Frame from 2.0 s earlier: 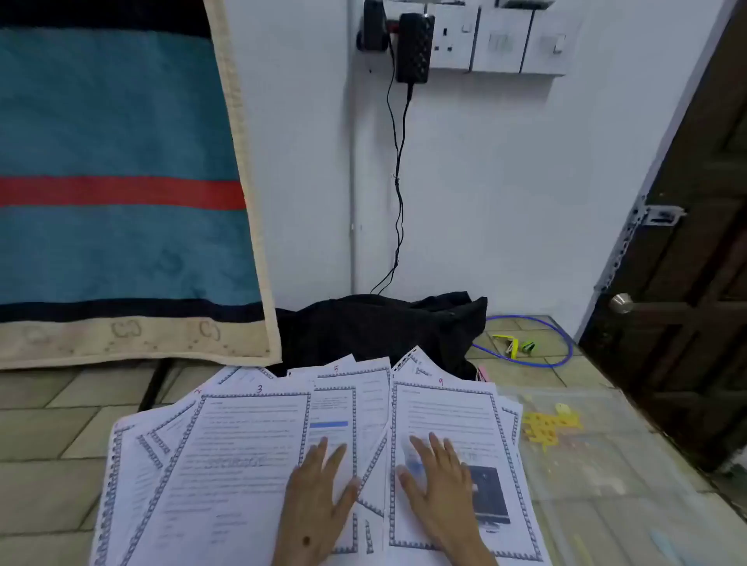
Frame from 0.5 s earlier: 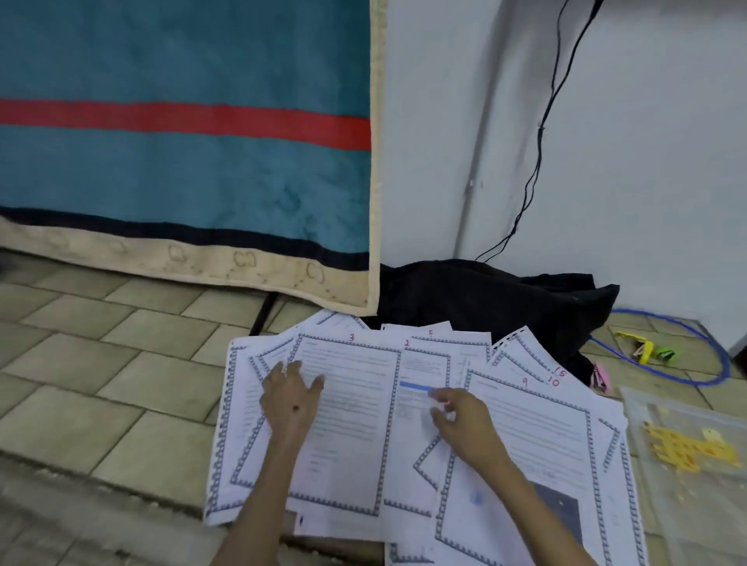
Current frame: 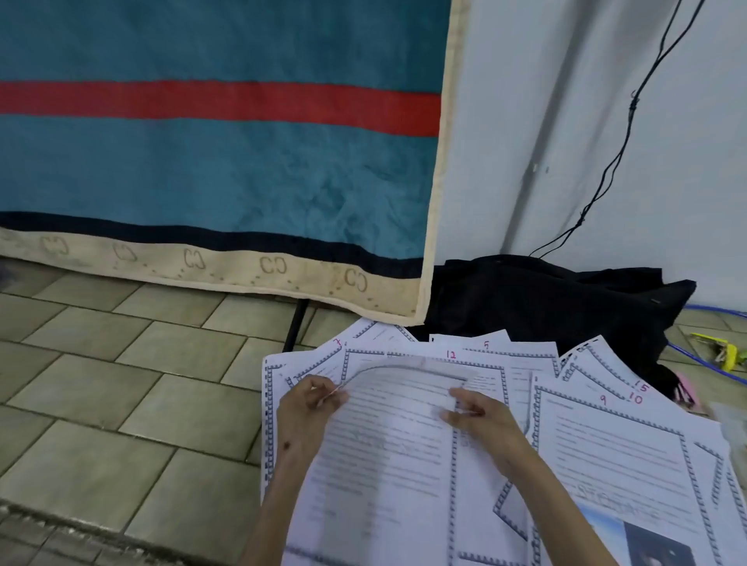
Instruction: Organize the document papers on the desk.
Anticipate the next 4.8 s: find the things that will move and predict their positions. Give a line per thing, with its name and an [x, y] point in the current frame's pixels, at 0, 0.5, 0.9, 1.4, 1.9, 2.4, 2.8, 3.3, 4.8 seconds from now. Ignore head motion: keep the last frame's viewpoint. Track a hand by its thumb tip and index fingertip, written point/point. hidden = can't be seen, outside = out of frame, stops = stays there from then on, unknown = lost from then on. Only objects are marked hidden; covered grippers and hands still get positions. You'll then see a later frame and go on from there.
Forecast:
printed sheet numbered 3: [379, 467] [411, 472] [423, 432] [425, 431] [414, 438] [415, 448] [415, 442] [414, 444] [432, 446]
printed sheet numbered 12: [479, 467] [479, 467] [504, 523] [359, 403] [346, 416] [343, 429] [348, 428] [347, 442] [355, 478]
picture sheet numbered 14: hidden [356, 389] [353, 410] [357, 368] [342, 405] [333, 424] [341, 423] [337, 436] [419, 343]
printed sheet numbered 6: hidden hidden hidden [449, 346] [406, 349] [406, 377] [432, 370] [429, 391] hidden
printed sheet numbered 7: [344, 344] [344, 344] [344, 344] [344, 344] [344, 344] [344, 344] [344, 344] [345, 357] [359, 375]
picture sheet numbered 8: [299, 390] [299, 390] [299, 390] [299, 390] [299, 390] [299, 390] [299, 390] [299, 390] [319, 381]
left hand: [340, 401]/[337, 397] [355, 358]/[356, 357] [388, 359]/[397, 360] [354, 340]/[359, 336] [361, 323]/[376, 349] [362, 349]/[357, 342] [364, 332]/[375, 342] [305, 380]/[302, 375] [288, 382]/[298, 375]
right hand: [438, 416]/[447, 393] [502, 428]/[489, 429] [495, 425]/[506, 419] [496, 431]/[499, 431] [476, 426]/[486, 395] [477, 429]/[480, 422] [469, 408]/[483, 394] [466, 416]/[469, 409] [373, 375]/[374, 361]

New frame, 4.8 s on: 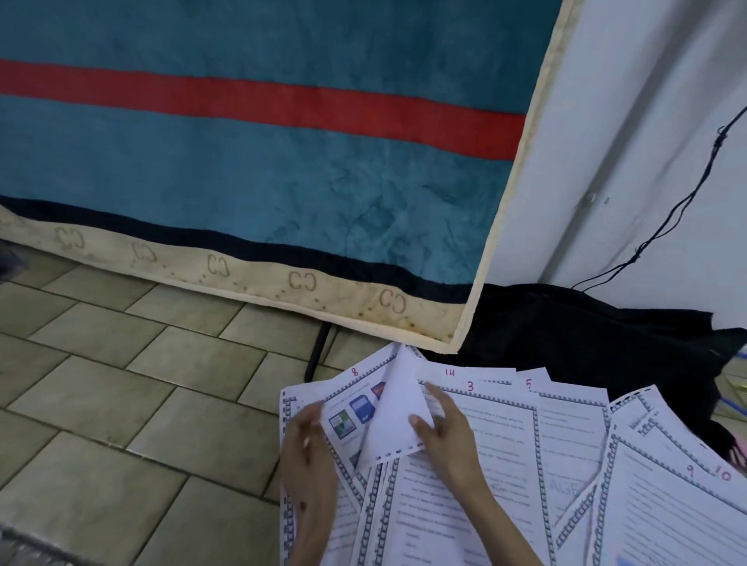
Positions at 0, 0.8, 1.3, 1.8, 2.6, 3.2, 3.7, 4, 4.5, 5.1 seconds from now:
printed sheet numbered 1: [333, 513] [338, 467] [324, 512] [301, 493] [531, 493] [478, 504] [504, 493] [619, 512] outside outside
picture sheet numbered 9: [671, 513] [671, 513] [671, 513] [671, 513] [671, 513] [671, 513] [671, 513] [671, 513] outside [645, 545]
printed sheet numbered 7: [397, 414] [401, 417] [401, 413] [357, 413] stops
picture sheet numbered 8: [354, 418] [384, 427] [354, 426] [335, 446] stops
left hand: [317, 414]/[328, 407] [304, 435]/[292, 419] [322, 436]/[317, 426] [244, 412]/[237, 402] [466, 399]/[462, 391] [434, 430]/[417, 383] [468, 398]/[469, 393] [549, 384]/[546, 384] [643, 517]/[591, 453] [701, 491]/[680, 479]
right hand: [409, 412]/[411, 397] [414, 421]/[412, 428] [441, 393]/[432, 375] [380, 504]/[387, 434] [650, 497]/[626, 462] [563, 523]/[570, 497] [562, 521]/[569, 501] [672, 515]/[660, 537] outside outside

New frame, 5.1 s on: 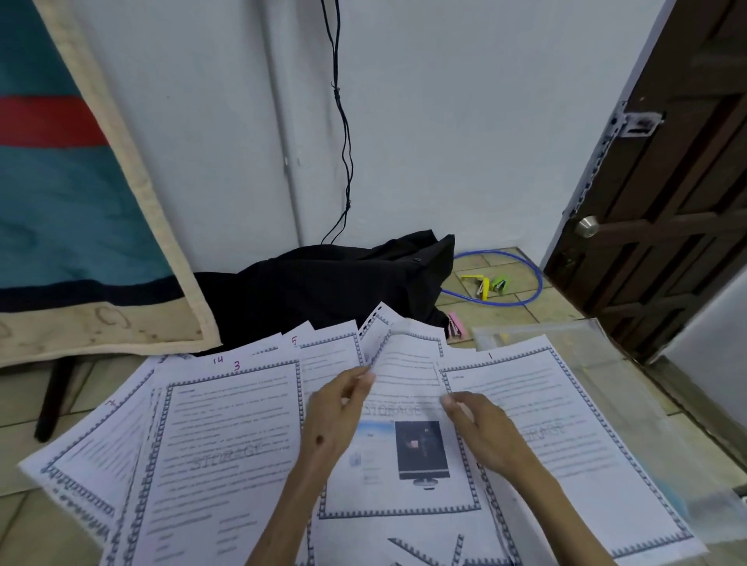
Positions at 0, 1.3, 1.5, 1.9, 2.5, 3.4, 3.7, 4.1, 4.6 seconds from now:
printed sheet numbered 3: [224, 461] [224, 461] [224, 461] [224, 461] [182, 489] [175, 502] [155, 521] [129, 516] [120, 514]
printed sheet numbered 12: hidden hidden hidden hidden [277, 464] [240, 375] [265, 471] [256, 483] [246, 477]
picture sheet numbered 14: [218, 362] [218, 362] [218, 362] [218, 362] [218, 362] [218, 362] [218, 362] [218, 362] [253, 452]
picture sheet numbered 9: [399, 426] [400, 434] [400, 432] [418, 434] [403, 429] [349, 442] [346, 438] [359, 436] [359, 436]
printed sheet numbered 10: hidden [367, 442] [383, 454] [419, 435] [405, 431] [336, 423] [306, 486] stops
left hand: [371, 370]/[375, 366] [371, 379]/[385, 384] [387, 403]/[397, 381] [345, 384]/[330, 357] [302, 419]/[273, 377] [255, 409]/[236, 390] [228, 432]/[188, 400] [251, 426]/[228, 398] [220, 417]/[200, 409]
right hand: [443, 391]/[446, 397] [410, 373]/[394, 384] [396, 373]/[390, 385] [432, 399]/[406, 383] [402, 405]/[393, 391] [322, 405]/[335, 363] [291, 435]/[314, 369] [267, 425]/[279, 411] [239, 426]/[270, 438]

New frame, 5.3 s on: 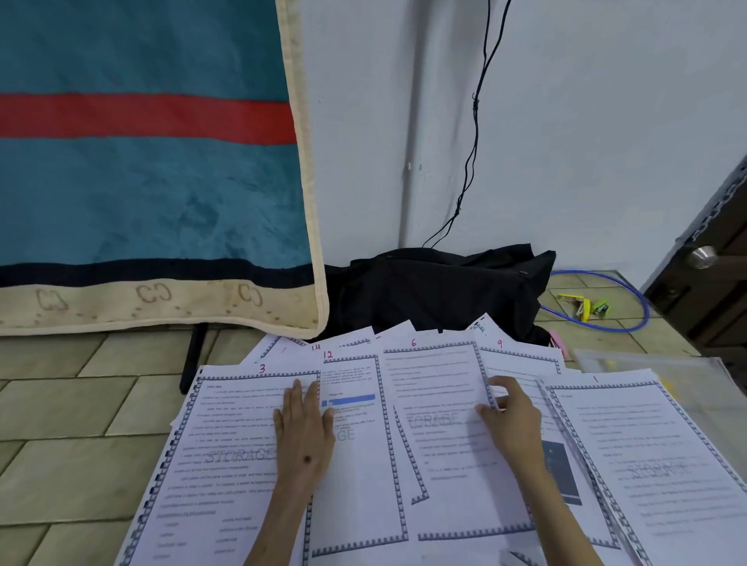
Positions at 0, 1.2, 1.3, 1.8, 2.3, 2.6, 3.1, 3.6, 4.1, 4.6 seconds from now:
printed sheet numbered 3: [239, 461] [235, 423] stops
printed sheet numbered 12: [356, 455] [345, 487] [346, 487] [320, 420] stops
printed sheet numbered 6: [449, 438] [463, 433] [466, 436] [441, 415] stops
picture sheet numbered 9: [537, 438] [537, 438] [537, 438] [530, 433] [526, 445] [532, 438] [527, 434] [517, 418] [511, 424] [505, 431]
printed sheet numbered 10: [427, 476] [427, 476] [427, 476] [427, 476] [427, 476] [514, 339] [498, 363] [506, 366] [505, 363] [512, 367]
picture sheet numbered 15: [484, 327] [484, 327] [484, 327] [484, 327] [484, 327] [484, 327] [484, 327] [520, 326] [503, 342] [534, 350]
left hand: [325, 403]/[307, 376] [397, 426]/[372, 374] [402, 428]/[370, 370] [436, 410]/[415, 370] [450, 382]/[449, 334] [454, 396]/[467, 371] [455, 397]/[467, 379] [468, 374]/[472, 368] [471, 375]/[471, 373] [471, 380]/[475, 364]
right hand: [486, 405]/[490, 383] [451, 395]/[481, 372] [450, 403]/[451, 390] [470, 371]/[461, 324] [482, 390]/[476, 372] [534, 342]/[509, 329] [502, 364]/[497, 345] [504, 315]/[499, 328] [507, 338]/[498, 333] [512, 318]/[506, 355]

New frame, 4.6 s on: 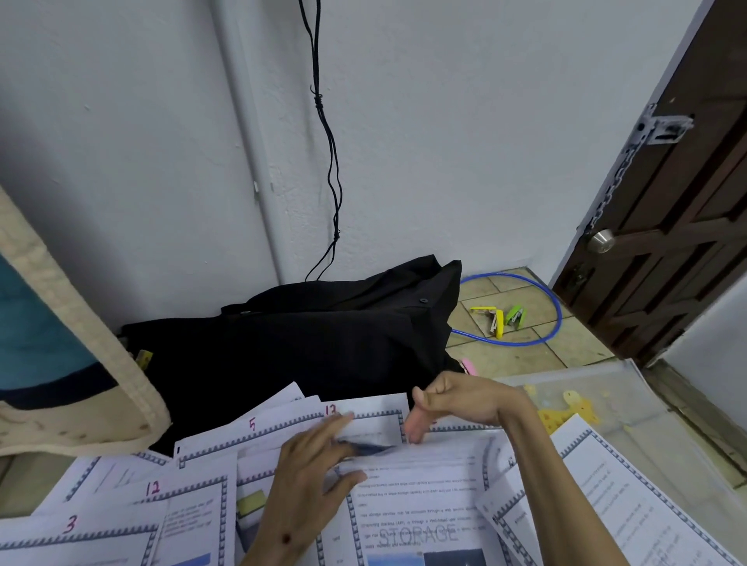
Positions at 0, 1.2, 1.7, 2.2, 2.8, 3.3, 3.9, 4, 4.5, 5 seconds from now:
printed sheet numbered 3: [76, 545] [76, 545] [76, 545] [76, 545] [76, 545] [76, 545] [76, 545] [76, 545] outside outside
printed sheet numbered 1: [624, 513] [624, 513] [624, 513] [624, 513] outside [545, 521] outside outside outside outside
printed sheet numbered 2: hidden hidden [409, 344] [301, 310] [318, 545] outside outside outside outside outside
printed sheet numbered 10: [409, 452] [497, 443] [501, 450] hidden hidden hidden hidden hidden hidden hidden
picture sheet numbered 15: [426, 441] [393, 387] stops
left hand: [364, 472]/[368, 448] [375, 405]/[351, 391] [384, 406]/[353, 365] [213, 319]/[209, 300] [253, 559]/[252, 530] outside/[261, 543] outside/[241, 530] outside/[241, 527] outside outside
right hand: [403, 383]/[403, 430] [452, 402]/[444, 409] [440, 288]/[433, 290] [529, 179]/[502, 143] [561, 543]/[597, 444] [554, 440]/[543, 422] [353, 494]/[362, 467] [354, 517]/[383, 445] outside outside

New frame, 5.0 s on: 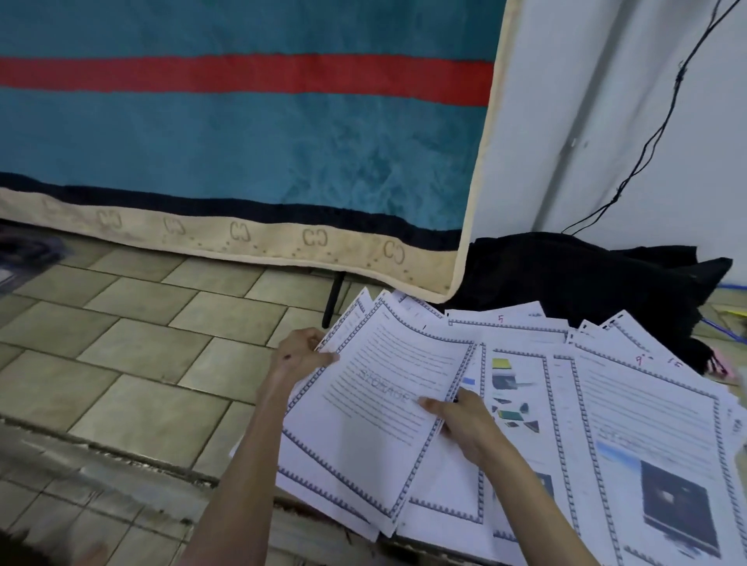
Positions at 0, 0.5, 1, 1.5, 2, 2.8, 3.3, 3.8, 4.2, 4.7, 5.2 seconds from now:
printed sheet numbered 3: [321, 496] [369, 246] [527, 280] hidden hidden hidden hidden hidden hidden hidden hidden
printed sheet numbered 1: [373, 403] [442, 319] [636, 337] [709, 446] [707, 455] [741, 479] outside stops
printed sheet numbered 2: [338, 338] [386, 220] [537, 268] hidden hidden hidden hidden hidden hidden hidden hidden
printed sheet numbered 12: [446, 478] [446, 478] [446, 478] [410, 412] [395, 410] [395, 402] [397, 411] stops
picture sheet numbered 14: [519, 432] [519, 432] [519, 432] [519, 432] [519, 432] [519, 432] [542, 434] [521, 435] [526, 432] [488, 425] [471, 395]
printed sheet numbered 6: [566, 432] [566, 432] [566, 432] [566, 432] [566, 432] [566, 432] [566, 432] [566, 432] [566, 432] [566, 432] [510, 425]
left hand: [336, 356]/[327, 347] [395, 282]/[398, 270] [558, 336]/[559, 311] [454, 354]/[423, 328] [413, 353]/[354, 331] [466, 357]/[441, 331] [440, 344]/[441, 343] [439, 363]/[443, 358] [466, 367]/[475, 377] [457, 384]/[446, 376] [455, 353]/[449, 362]
right hand: [416, 399]/[421, 385] [475, 328]/[490, 308] [659, 344]/[670, 330] [745, 446]/outside outside outside [705, 427]/[712, 420] [543, 428]/[570, 418] [537, 374]/[515, 386] [526, 404]/[517, 401] [509, 367]/[470, 377]

